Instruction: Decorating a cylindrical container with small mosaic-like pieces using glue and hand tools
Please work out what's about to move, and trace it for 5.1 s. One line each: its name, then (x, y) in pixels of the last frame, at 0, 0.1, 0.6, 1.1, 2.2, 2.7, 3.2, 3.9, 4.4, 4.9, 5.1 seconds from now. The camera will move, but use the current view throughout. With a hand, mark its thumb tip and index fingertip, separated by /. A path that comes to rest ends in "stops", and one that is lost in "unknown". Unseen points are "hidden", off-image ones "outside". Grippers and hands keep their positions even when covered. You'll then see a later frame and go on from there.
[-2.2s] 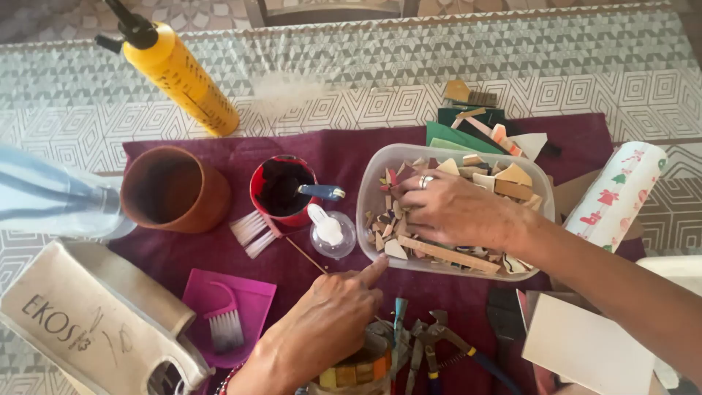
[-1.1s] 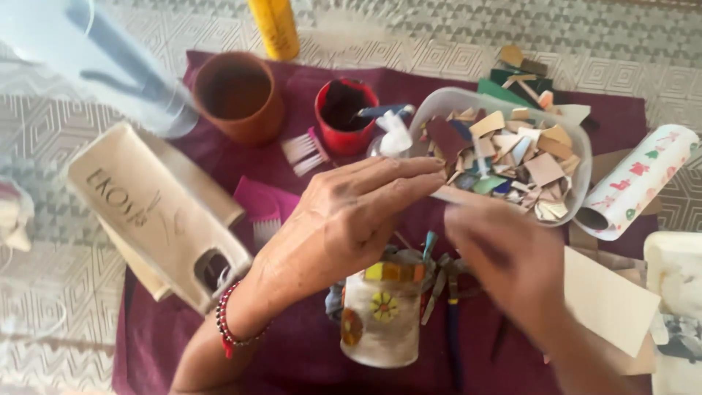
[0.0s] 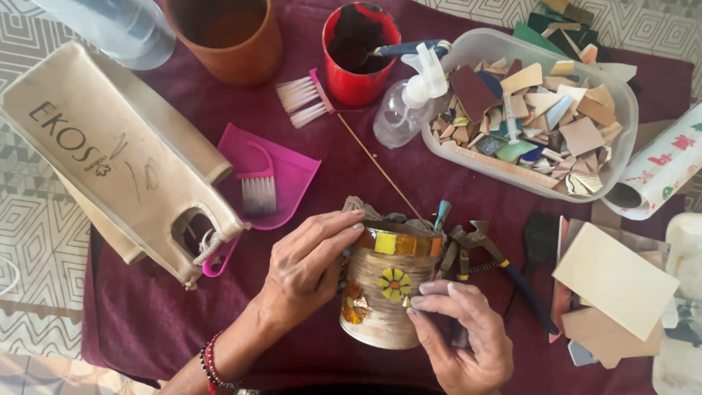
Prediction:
mosaic-decorated tin can: (389, 285) (389, 286) (390, 287) (389, 287) (388, 288) (391, 287) (416, 289) (335, 226) (384, 263) (378, 270) (380, 270)
thin wooden skewer: (383, 170) (383, 170) (383, 170) (383, 170) (383, 170) (383, 170) (383, 170) (383, 170) (382, 158) (583, 289) (551, 263)
tiny yellow mosaic piece: (406, 302) (405, 300) (406, 299) (408, 303) hidden hidden hidden (495, 213) stops
left hand: (338, 239)/(359, 230) (336, 240)/(360, 230) (339, 241)/(361, 231) (340, 241)/(362, 230) (335, 242)/(362, 231) (329, 242)/(365, 232) (362, 376)/(385, 229) (325, 295)/(284, 168) (364, 317)/(365, 218) (364, 327)/(358, 220) (363, 324)/(368, 224)
right hand: (409, 313)/(455, 289) (409, 309)/(459, 291) (422, 306)/(455, 296) (409, 312)/(472, 286) (398, 313)/(435, 301) (425, 312)/(436, 309) (505, 229)/(498, 222) (453, 315)/(445, 310) (424, 210)/(419, 194) (523, 281)/(538, 272) (445, 288)/(454, 276)

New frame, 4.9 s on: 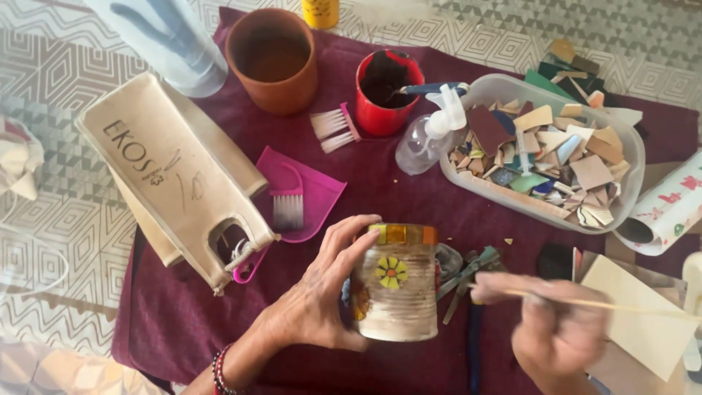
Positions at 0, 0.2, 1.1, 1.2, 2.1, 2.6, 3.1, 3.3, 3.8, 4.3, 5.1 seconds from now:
thin wooden skewer: (587, 303) (556, 275) (474, 322) (477, 322) (473, 324) (518, 321) (529, 293) (532, 288) (472, 326) (463, 331) (471, 327)
right hand: (532, 298)/(546, 291) (458, 299)/(467, 288) (422, 295)/(436, 293) (423, 297)/(438, 296) (415, 295)/(423, 292) (419, 291)/(427, 285) (422, 286)/(431, 283) (427, 284)/(437, 284) (414, 295)/(426, 291) (413, 297)/(427, 299) (422, 296)/(437, 300)

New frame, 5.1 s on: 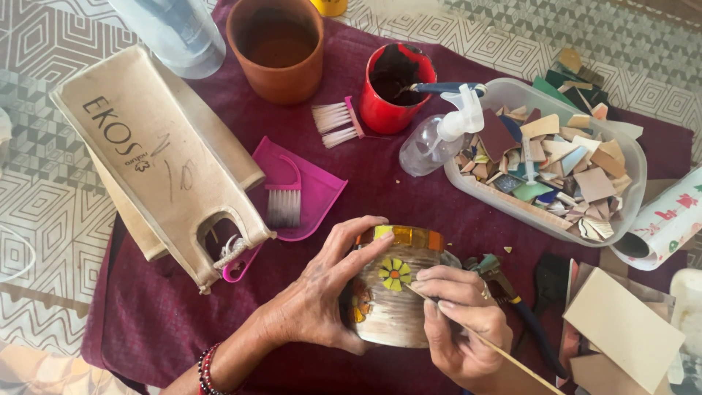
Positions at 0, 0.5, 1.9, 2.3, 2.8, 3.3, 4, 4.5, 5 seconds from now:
thin wooden skewer: (488, 342) (475, 346) (461, 348) (474, 347) (510, 345) (523, 347) (537, 342) (535, 337) (543, 333)
right hand: (431, 305)/(448, 311) (421, 305)/(436, 310) (422, 311)/(432, 312) (420, 307)/(434, 311) (432, 303)/(446, 309) (430, 302)/(439, 309) (429, 300)/(436, 308) (434, 297)/(447, 305) (435, 302)/(442, 309)

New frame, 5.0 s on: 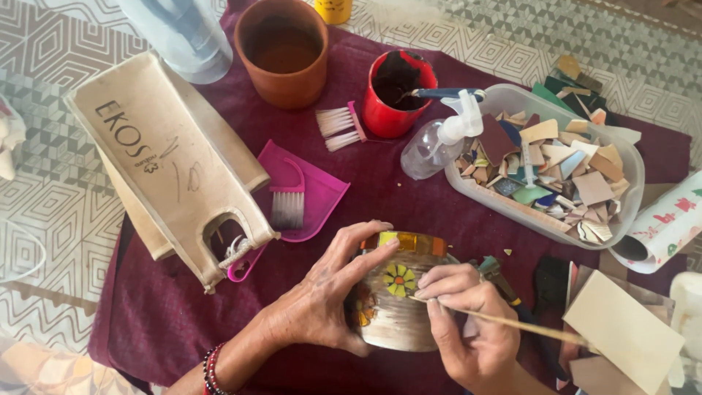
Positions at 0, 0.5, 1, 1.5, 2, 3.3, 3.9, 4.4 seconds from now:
thin wooden skewer: (541, 331) (482, 349) (476, 347) (516, 346) hidden (447, 225) stops
metal tweezers: hidden hidden hidden hidden (478, 307) hidden (533, 284) (491, 302)
left hand: (373, 345)/(396, 244) (375, 341)/(394, 242) (372, 340)/(394, 241) (376, 340)/(395, 240) (383, 341)/(384, 232) (378, 336)/(394, 234) stops
right hand: (435, 302)/(442, 309) (427, 310)/(438, 311) (422, 307)/(432, 314) (434, 302)/(443, 308) (542, 274)/(527, 256) (509, 322)/(494, 317) (501, 272)/(496, 216) (440, 287)/(437, 276)

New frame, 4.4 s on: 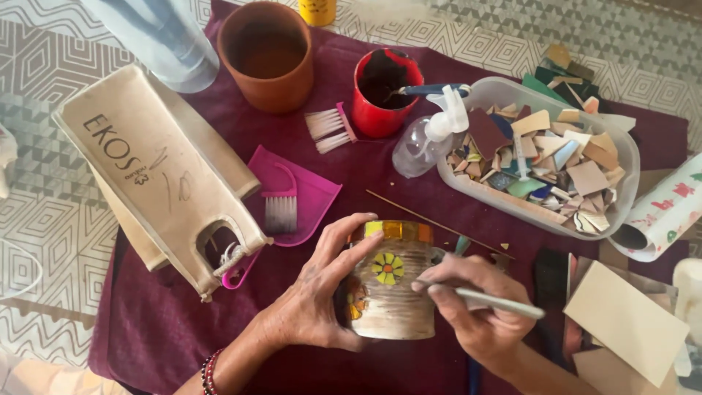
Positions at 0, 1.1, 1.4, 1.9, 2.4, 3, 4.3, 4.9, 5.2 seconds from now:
metal tweezers: (483, 298) (448, 314) (447, 320) (453, 315) (458, 306) (455, 323) (453, 323) (457, 321) (459, 314)
right hand: (431, 286)/(428, 275) (419, 308)/(417, 294) (418, 308)/(415, 295) (423, 301)/(418, 293) (426, 298)/(423, 290) (420, 305)/(442, 308) (421, 301)/(441, 313) (423, 303)/(444, 311) (427, 298)/(447, 302)

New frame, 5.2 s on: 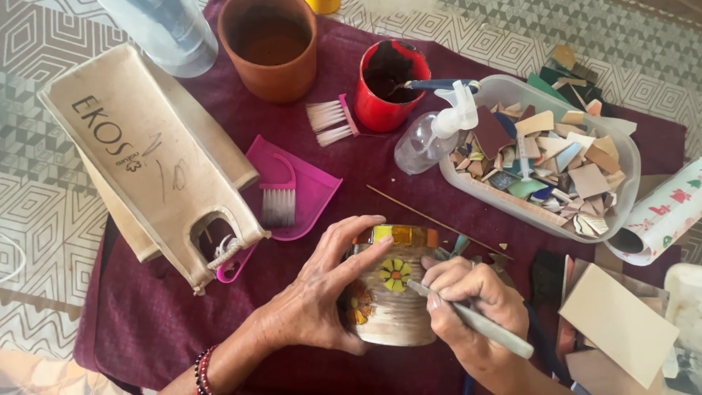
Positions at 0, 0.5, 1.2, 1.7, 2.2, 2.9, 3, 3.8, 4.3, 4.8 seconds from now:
metal tweezers: (471, 317) (474, 314) (462, 334) (472, 328) (477, 314) (482, 213) (455, 220) (486, 228) stops
left hand: (374, 338)/(390, 243) (370, 339)/(391, 240) (368, 338)/(394, 239) (371, 337)/(397, 242) (373, 338)/(394, 241) (383, 379)/(394, 235) (384, 378)/(397, 234) (542, 169)/(631, 179) (493, 162)/(505, 167) (513, 176)/(515, 183)
right hand: (431, 298)/(451, 304) (421, 298)/(441, 303) (419, 313)/(430, 317) (426, 311)/(442, 313) (427, 303)/(441, 310) (495, 229)/(491, 215) (482, 239)/(478, 234) (577, 203)/(573, 192) (556, 202)/(551, 198) (563, 203)/(564, 194)

